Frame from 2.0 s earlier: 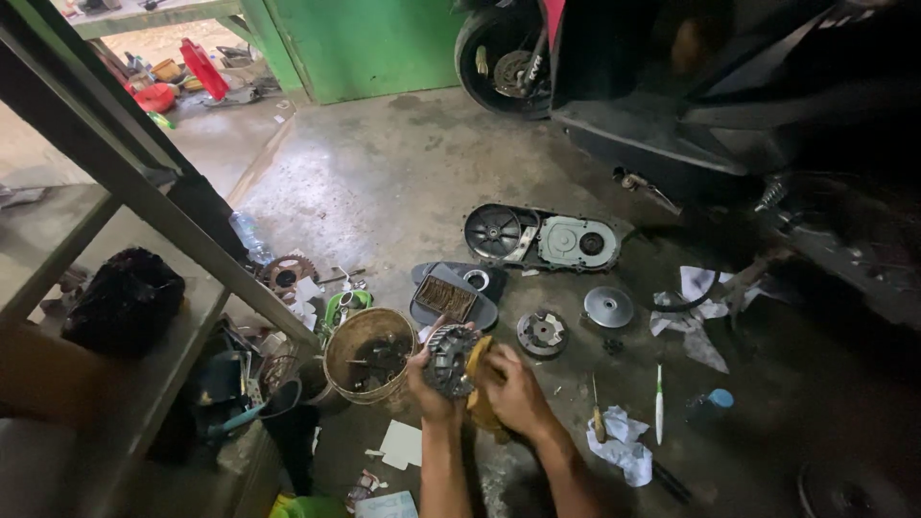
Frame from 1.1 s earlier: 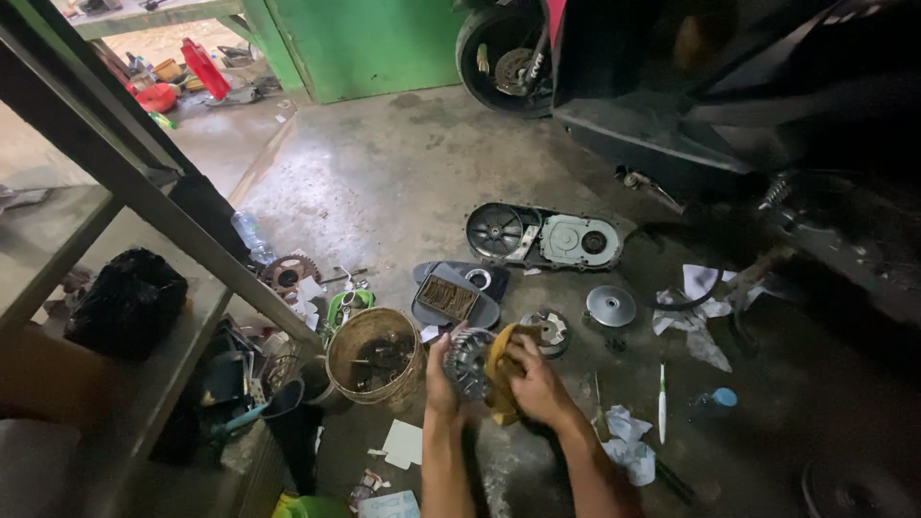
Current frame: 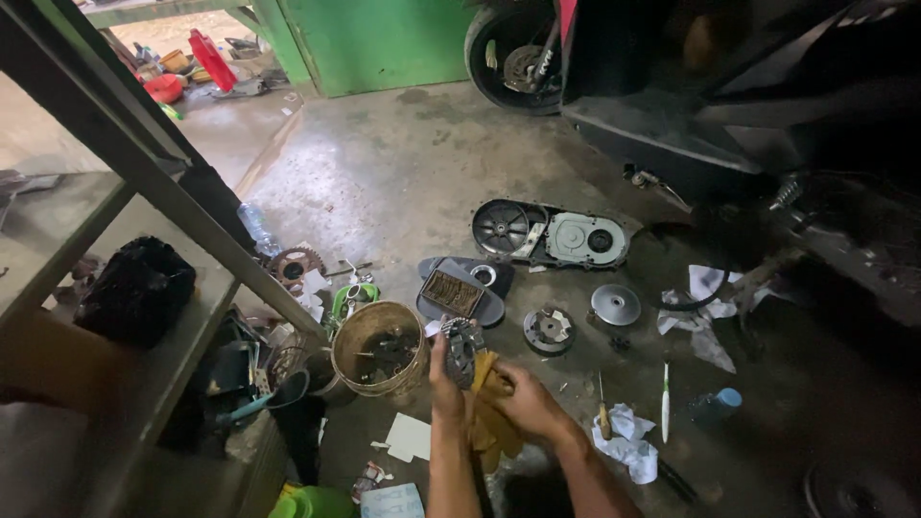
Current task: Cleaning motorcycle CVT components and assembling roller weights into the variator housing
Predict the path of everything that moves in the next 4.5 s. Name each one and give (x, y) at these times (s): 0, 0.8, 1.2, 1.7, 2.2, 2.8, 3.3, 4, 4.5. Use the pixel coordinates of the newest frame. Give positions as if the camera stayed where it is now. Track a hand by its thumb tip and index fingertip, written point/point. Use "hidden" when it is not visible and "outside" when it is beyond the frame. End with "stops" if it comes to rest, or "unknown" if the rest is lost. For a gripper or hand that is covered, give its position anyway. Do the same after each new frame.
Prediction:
round finned metal variator housing: (460, 354) (458, 349) (488, 354) (486, 354) (485, 353) (483, 352) (467, 355) (490, 365) (495, 368)
yellow cleaning cloth: (491, 413) (500, 378) (499, 407) (502, 410) (499, 409) (496, 411) (507, 379) (511, 392) (515, 392)
left hand: (440, 339)/(460, 319) (417, 339)/(444, 301) (475, 347)/(479, 307) (471, 348)/(480, 305) (466, 343)/(478, 308) (478, 344)/(472, 306) (439, 342)/(463, 303) (481, 350)/(498, 322) (483, 353)/(500, 327)
right hand: (488, 399)/(484, 368) (524, 358)/(499, 353) (504, 368)/(502, 349) (504, 368)/(497, 360) (503, 366)/(501, 355) (499, 369)/(488, 367) (527, 338)/(512, 323) (506, 358)/(510, 347) (514, 363)/(508, 347)

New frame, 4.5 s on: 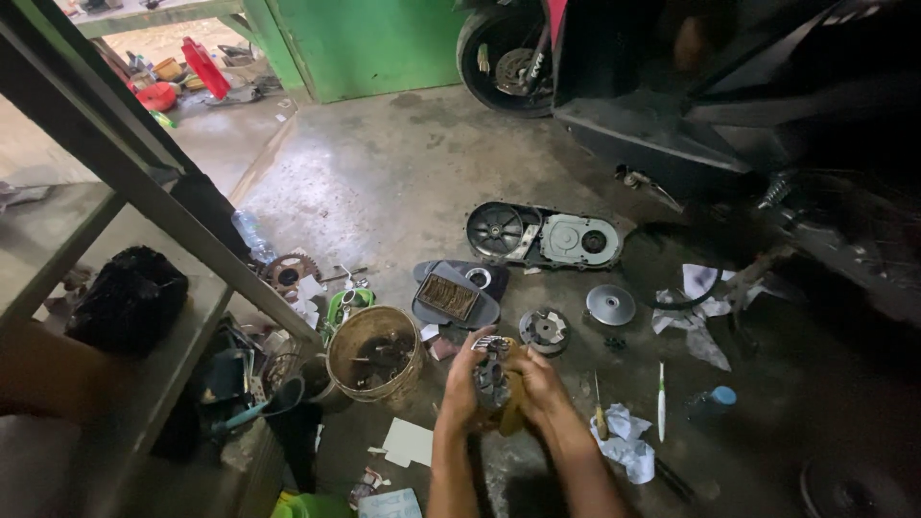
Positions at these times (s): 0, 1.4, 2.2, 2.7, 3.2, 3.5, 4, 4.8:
round finned metal variator housing: (491, 370) (501, 345) (475, 354) (473, 353) (485, 352) (461, 356) (487, 366) (492, 372)
yellow cleaning cloth: (511, 394) (514, 420) (501, 403) (496, 396) (500, 406) (505, 378) (507, 391) (507, 407)
left hand: (478, 355)/(495, 329) (512, 351)/(495, 326) (468, 352)/(460, 314) (479, 357)/(457, 309) (485, 353)/(474, 313) (413, 337)/(438, 317) (478, 347)/(472, 318) (470, 346)/(475, 326)
right hand: (509, 365)/(503, 349) (518, 360)/(504, 356) (513, 360)/(502, 350) (495, 362)/(488, 351) (508, 357)/(498, 360) (543, 345)/(524, 338) (502, 369)/(504, 347) (511, 375)/(509, 364)

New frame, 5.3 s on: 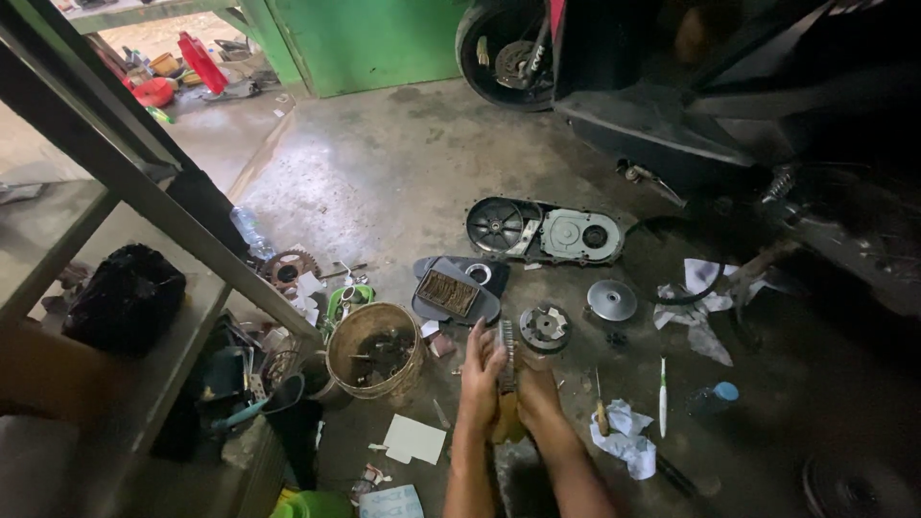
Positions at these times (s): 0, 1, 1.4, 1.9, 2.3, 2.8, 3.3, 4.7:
round finned metal variator housing: (505, 350) (463, 357) (466, 353) (457, 356) (465, 351) (486, 348) (472, 349) (485, 345)
yellow cleaning cloth: (507, 414) (496, 397) (498, 387) (487, 386) (481, 396) (489, 430) (478, 411) (485, 415)
left hand: (504, 351)/(485, 319) (443, 345)/(460, 327) (444, 341)/(452, 316) (428, 345)/(450, 327) (455, 343)/(458, 321) (483, 359)/(471, 317) (458, 336)/(468, 332) (489, 359)/(471, 311)
right hand: (508, 351)/(503, 342) (488, 375)/(488, 358) (501, 369)/(504, 353) (490, 371)/(485, 354) (476, 386)/(469, 378) (497, 375)/(484, 371) (480, 387)/(472, 395) (498, 363)/(485, 356)

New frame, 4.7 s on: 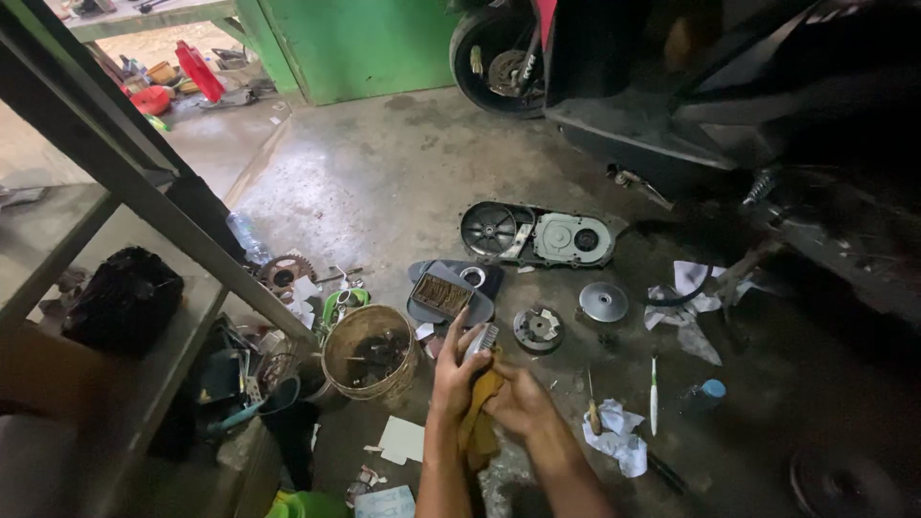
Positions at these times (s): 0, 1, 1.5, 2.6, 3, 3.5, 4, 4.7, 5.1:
round finned metal variator housing: (481, 344) (451, 349) (469, 348) (455, 357) (455, 343) (462, 333) (451, 343) (485, 345) (458, 356)
yellow cleaning cloth: (481, 414) (472, 393) (494, 372) (467, 384) (486, 420) (481, 419) (471, 404) (501, 396) (492, 393)
left hand: (485, 358)/(467, 311) (419, 339)/(444, 297) (437, 331)/(443, 312) (442, 339)/(462, 322) (452, 348)/(466, 320) (464, 343)/(464, 311) (452, 330)/(467, 351) (487, 350)/(481, 321) (432, 335)/(458, 316)
right hand: (494, 363)/(481, 356) (505, 358)/(492, 337) (498, 355)/(491, 337) (472, 379)/(461, 371) (478, 380)/(464, 375) (483, 375)/(471, 356) (468, 389)/(456, 382) (500, 352)/(484, 354) (497, 355)/(490, 336)

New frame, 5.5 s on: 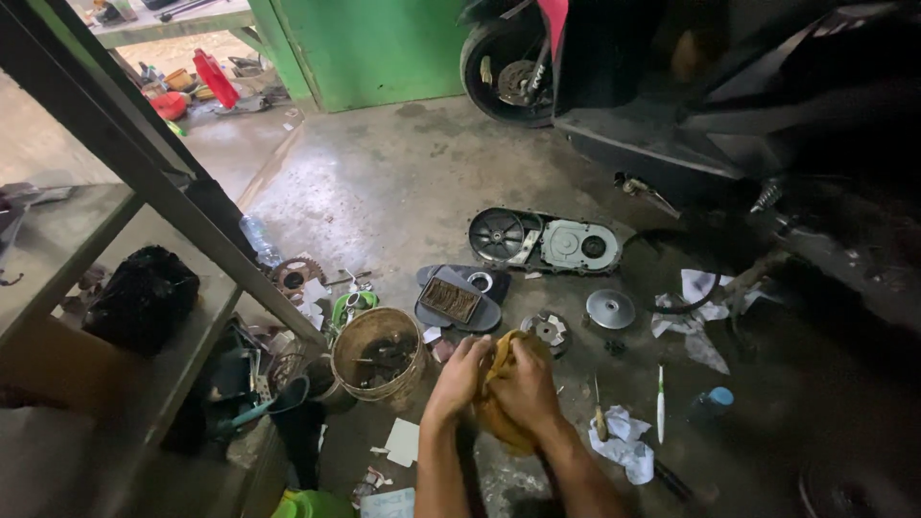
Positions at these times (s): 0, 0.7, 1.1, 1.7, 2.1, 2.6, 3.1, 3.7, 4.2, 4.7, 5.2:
round finned metal variator housing: (485, 366) (484, 347) (446, 352) (466, 335) (470, 330) (443, 349) (460, 342) (462, 356) (469, 356) (459, 338) (460, 341)
yellow cleaning cloth: (501, 399) (487, 435) (483, 394) (487, 421) (490, 417) (486, 361) (491, 420) (494, 400) (489, 391) (496, 367) (491, 397)
left hand: (482, 343)/(492, 347) (485, 358)/(491, 327) (427, 339)/(447, 312) (463, 348)/(474, 316) (466, 337)/(470, 315) (420, 337)/(442, 323) (458, 344)/(472, 325) (436, 342)/(458, 324) (447, 340)/(468, 319) (458, 333)/(462, 325) (480, 349)/(492, 341)
right hand: (495, 373)/(502, 355) (494, 367)/(483, 362) (480, 371)/(470, 347) (485, 371)/(484, 367) (495, 361)/(486, 360) (462, 394)/(463, 357) (485, 378)/(474, 375) (508, 351)/(498, 341) (481, 363)/(496, 332) (474, 371)/(468, 345) (501, 343)/(491, 335)

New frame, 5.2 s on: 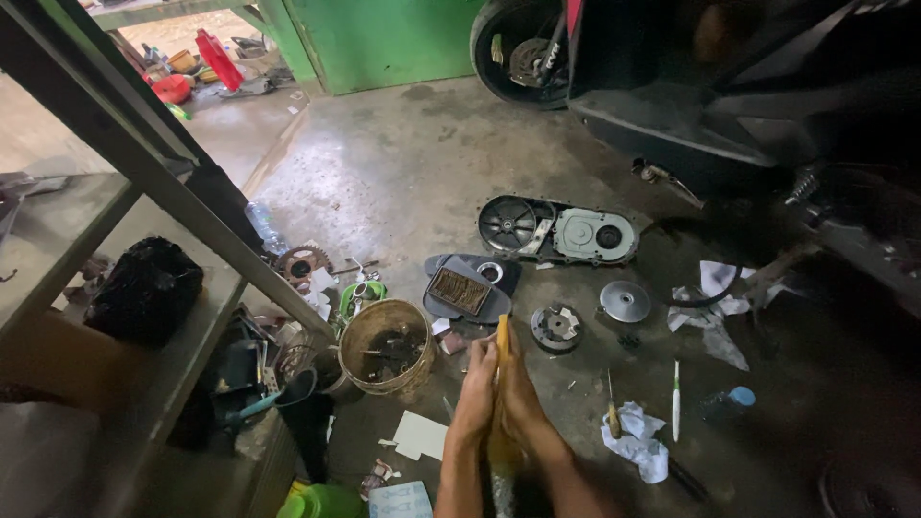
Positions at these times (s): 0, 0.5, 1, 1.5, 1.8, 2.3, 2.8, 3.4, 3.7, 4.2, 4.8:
round finned metal variator housing: (469, 339) (469, 342) (509, 358) (594, 345) (612, 338) (592, 333) (585, 343) (581, 307) (602, 300) (610, 307) (627, 301)
small dark roller weight: hidden hidden hidden hidden hidden hidden hidden hidden (638, 306) (669, 337) (666, 330)
left hand: (490, 348)/(502, 338) (484, 339)/(471, 328) (489, 331)/(473, 351) (567, 328)/(590, 317) (575, 326)/(610, 313) (557, 325)/(573, 313) (556, 337)/(579, 325) (550, 303)/(567, 294) (570, 295)/(591, 281) (575, 303)/(596, 293) (597, 296)/(619, 290)
right hand: (512, 341)/(500, 332) (530, 361)/(523, 354) (528, 353)/(522, 341) (632, 335)/(596, 333) (644, 331)/(610, 326) (632, 339)/(622, 358) (661, 357)/(662, 356) (633, 326)/(632, 325) (644, 297)/(637, 295) (685, 328)/(680, 326) (680, 324)/(678, 319)

